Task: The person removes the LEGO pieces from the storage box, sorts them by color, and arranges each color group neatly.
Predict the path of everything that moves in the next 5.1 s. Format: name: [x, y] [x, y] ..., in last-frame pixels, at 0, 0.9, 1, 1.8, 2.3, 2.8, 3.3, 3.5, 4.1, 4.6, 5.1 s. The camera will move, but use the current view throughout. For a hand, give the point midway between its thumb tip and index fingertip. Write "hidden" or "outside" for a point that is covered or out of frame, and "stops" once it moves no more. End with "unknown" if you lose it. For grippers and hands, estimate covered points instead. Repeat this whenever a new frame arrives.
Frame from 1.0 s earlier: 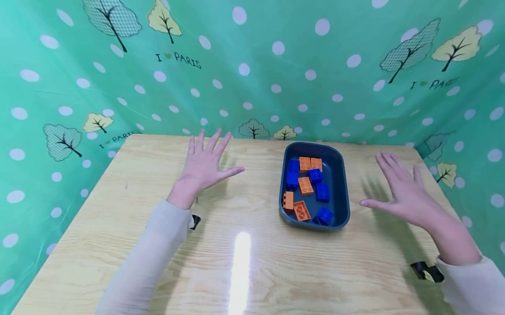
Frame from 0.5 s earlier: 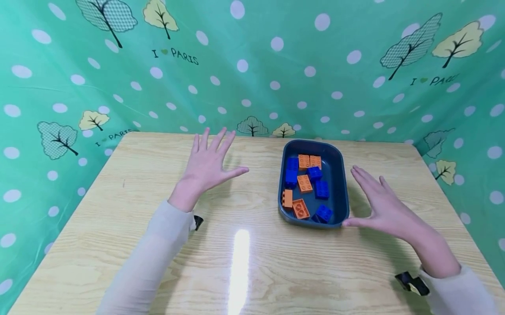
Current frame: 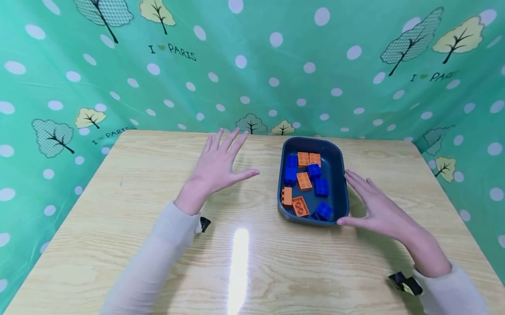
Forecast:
blue LEGO brick: [323, 212] [323, 212] [323, 212] [323, 212] [323, 212] [325, 209] [330, 199] [330, 191] [304, 166] [275, 159] [256, 154]

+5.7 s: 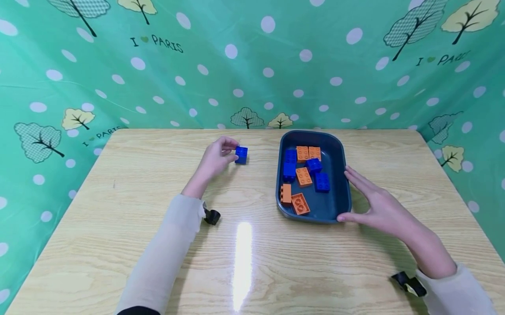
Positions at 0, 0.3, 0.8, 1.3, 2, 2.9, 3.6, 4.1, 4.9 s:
blue LEGO brick: [314, 165] [314, 165] [314, 165] [314, 165] [314, 165] [314, 165] [313, 170] [319, 182] [321, 168]
left hand: [233, 150] [233, 152] [233, 152] [235, 146] [259, 143] [310, 157] [309, 166] [318, 180] [317, 165]

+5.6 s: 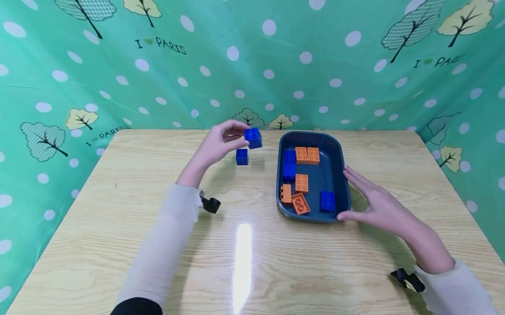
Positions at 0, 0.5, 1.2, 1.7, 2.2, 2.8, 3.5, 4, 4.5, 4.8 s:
blue LEGO brick: [253, 138] [229, 142] [228, 153] [231, 156] stops
left hand: [245, 134] [221, 138] [221, 150] [224, 153] [225, 151] [226, 144] [262, 149] [294, 162] [325, 180] [330, 197]

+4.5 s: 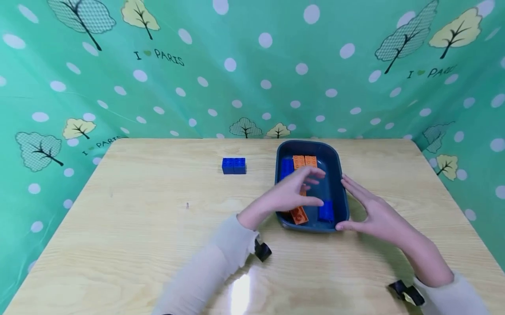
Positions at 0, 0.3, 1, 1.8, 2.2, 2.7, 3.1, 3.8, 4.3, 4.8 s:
blue LEGO brick: [326, 211] [326, 211] [327, 213] [330, 201] [306, 179] [229, 153] [208, 156] [215, 167] stops
left hand: [323, 188] [328, 205] [325, 213] [328, 200] [302, 178] [224, 152] [202, 155] [209, 167] stops

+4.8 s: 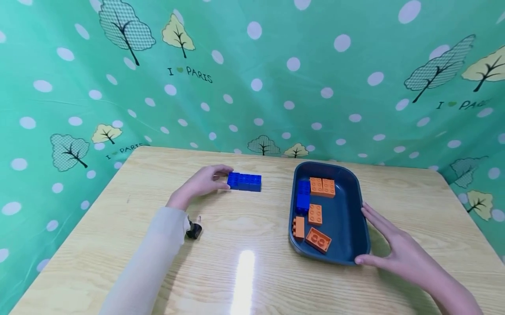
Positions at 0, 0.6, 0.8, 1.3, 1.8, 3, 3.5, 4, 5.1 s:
blue LEGO brick: [303, 203] [303, 203] [303, 203] [303, 203] [303, 203] hidden [318, 202] [321, 187] [214, 174]
left hand: [228, 179] [230, 171] [238, 169] [277, 179] [321, 199] [322, 193] [318, 201] [319, 183] [207, 171]

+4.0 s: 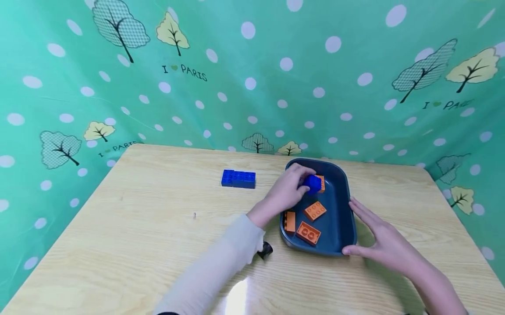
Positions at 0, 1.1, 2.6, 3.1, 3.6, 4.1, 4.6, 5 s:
blue LEGO brick: [312, 184] [208, 172] [218, 172] stops
blue LEGO brick: [294, 179] [294, 179] [294, 179] [300, 183] [305, 187] [310, 190] [310, 187] [304, 178]
left hand: [310, 180] [201, 169] [267, 160] [312, 168] [314, 177] [308, 183] [307, 184] [303, 176]

